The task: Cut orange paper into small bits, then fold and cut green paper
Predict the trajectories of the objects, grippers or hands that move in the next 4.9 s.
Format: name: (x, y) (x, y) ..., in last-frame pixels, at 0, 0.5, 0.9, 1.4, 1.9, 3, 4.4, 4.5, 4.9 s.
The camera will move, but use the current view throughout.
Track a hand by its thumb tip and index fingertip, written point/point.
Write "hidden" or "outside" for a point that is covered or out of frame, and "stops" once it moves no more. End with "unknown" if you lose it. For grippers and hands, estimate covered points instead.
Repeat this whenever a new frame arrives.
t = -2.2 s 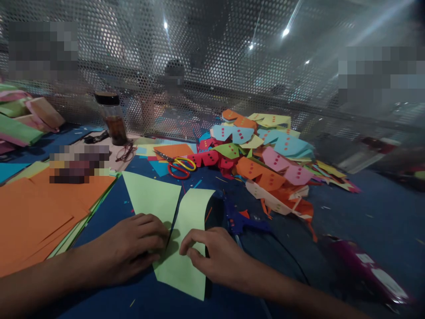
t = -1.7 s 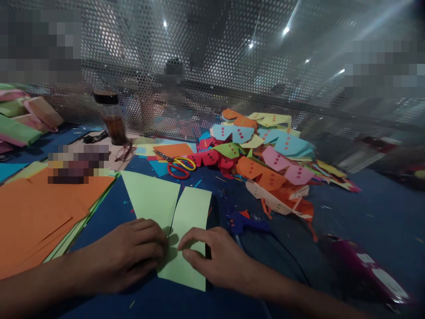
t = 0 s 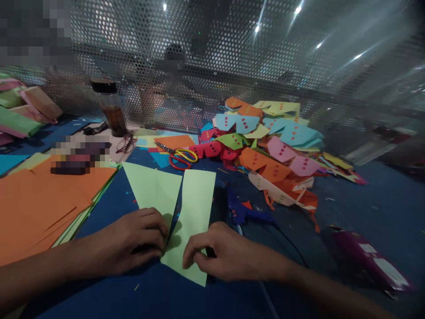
light green paper strip: (192, 225) (193, 227) (193, 227) (191, 227) (193, 228) (193, 228) (180, 137) (177, 120) (181, 120)
left hand: (161, 248)/(164, 257) (161, 246)/(165, 259) (159, 247)/(162, 260) (154, 249)/(158, 262) (152, 254)/(161, 267) (151, 256)/(160, 268) (156, 266)/(162, 273) (155, 264)/(161, 272) (156, 264)/(159, 268)
right hand: (201, 256)/(182, 268) (197, 259)/(183, 258) (194, 259)/(185, 263) (196, 257)/(183, 263) (199, 258)/(185, 265) (201, 261)/(186, 267) (183, 149)/(178, 143) (175, 132)/(172, 128) (163, 124)/(165, 122)

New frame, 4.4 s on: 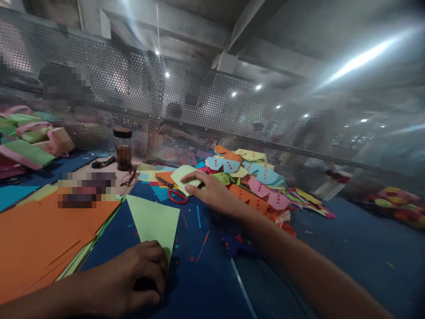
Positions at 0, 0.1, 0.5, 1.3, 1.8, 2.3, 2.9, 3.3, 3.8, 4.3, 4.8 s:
light green paper triangle: (157, 222) (156, 222) (154, 219) (156, 219) (158, 226) (157, 226) (152, 220) (159, 215) (160, 210) (157, 222) (156, 224)
light green paper strip: (184, 177) (180, 164) (178, 159) (176, 165) (174, 172) stops
left hand: (158, 301)/(164, 306) (156, 299)/(164, 305) (157, 300)/(161, 302) (163, 291)/(163, 297) (152, 228)/(152, 233) (151, 221)/(153, 225) (156, 239)/(162, 234) (149, 223)/(158, 223) (137, 212)/(155, 207) (137, 211)/(156, 205) (138, 211)/(154, 204)
right hand: (186, 186)/(182, 182) (179, 173)/(176, 169) (165, 162)/(166, 160) (156, 168)/(155, 174) (151, 308)/(151, 249) (163, 285)/(153, 258) (186, 238)/(177, 238) (192, 228)/(181, 220) (207, 217)/(191, 215) (185, 206)/(183, 210) (173, 205)/(172, 200)

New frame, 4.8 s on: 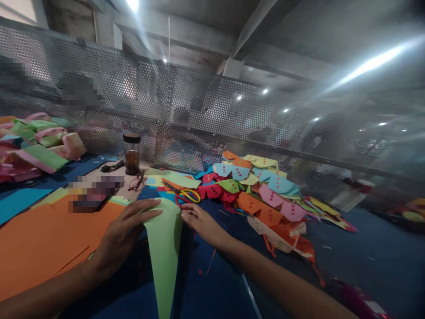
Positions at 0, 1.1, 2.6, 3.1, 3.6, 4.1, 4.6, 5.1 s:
light green paper triangle: (163, 234) (165, 206) (166, 210) (167, 211) (170, 213) (173, 222) (183, 213) (183, 202)
red and yellow scissors: (183, 192) hidden (183, 189) (187, 192) (194, 195) (206, 199) (216, 197) (218, 196)
left hand: (146, 219)/(162, 213) (155, 216)/(150, 226) (152, 215)/(157, 198) (155, 215)/(160, 201) (155, 216)/(159, 210) (157, 222)/(162, 217) (159, 221)/(163, 212) (148, 212)/(157, 197)
right hand: (180, 213)/(179, 208) (189, 189)/(186, 193) (180, 201)/(186, 197) (182, 200)/(186, 200) unknown

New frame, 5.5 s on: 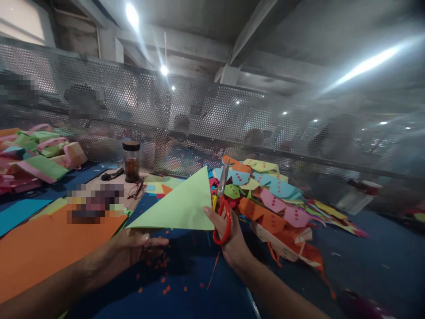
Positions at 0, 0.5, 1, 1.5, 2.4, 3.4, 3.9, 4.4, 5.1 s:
light green paper triangle: (184, 207) (174, 220) (168, 226) (162, 228) (150, 219) (166, 205) (150, 225) (146, 216) (141, 205)
red and yellow scissors: (220, 204) (221, 206) (221, 206) (219, 209) (217, 206) (214, 211) (196, 229) (210, 244) (205, 268)
left hand: (150, 234)/(159, 233) (153, 224)/(159, 222) (160, 232)/(162, 224) (159, 234)/(160, 222) (148, 218)/(152, 212) (144, 213)/(153, 213) (159, 232)/(164, 228) unknown
right hand: (207, 208)/(209, 208) (206, 206)/(209, 212) (206, 208)/(211, 213) (204, 210)/(207, 217) (203, 210)/(208, 210) (197, 217)/(207, 213) (179, 241)/(191, 228) (205, 260)/(197, 259) (212, 291)/(197, 302)

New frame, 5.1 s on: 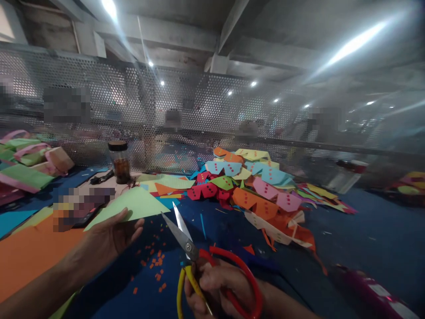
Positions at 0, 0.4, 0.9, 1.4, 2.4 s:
right hand: (204, 284)/(190, 297) (204, 286)/(188, 296) (205, 294)/(188, 302) (204, 291)/(190, 299) (203, 289)/(188, 297)

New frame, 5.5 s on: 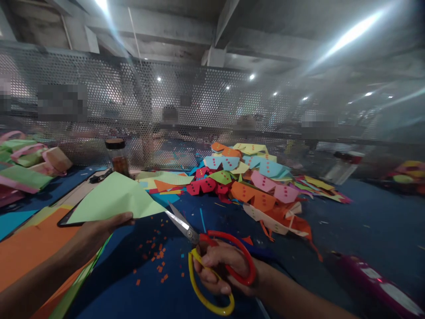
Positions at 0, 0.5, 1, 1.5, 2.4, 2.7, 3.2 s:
light green paper triangle: (116, 200) (116, 200) (116, 201) (117, 201) (115, 200) (119, 204) (132, 213)
red and yellow scissors: (201, 245) (201, 248) (200, 250) (199, 251) (195, 219) (174, 194) (173, 193)
left hand: (128, 215)/(129, 215) (129, 214)/(130, 216) (129, 215)/(130, 215) (129, 214)/(130, 215) (128, 210)/(129, 211) (134, 217)/(137, 220) (137, 227)/(145, 223)
right hand: (206, 264)/(205, 274) (202, 271)/(216, 278) (204, 278)/(219, 281) (203, 279)/(221, 285) (186, 225)/(196, 218) (177, 199)/(178, 194) (168, 214)/(172, 213)

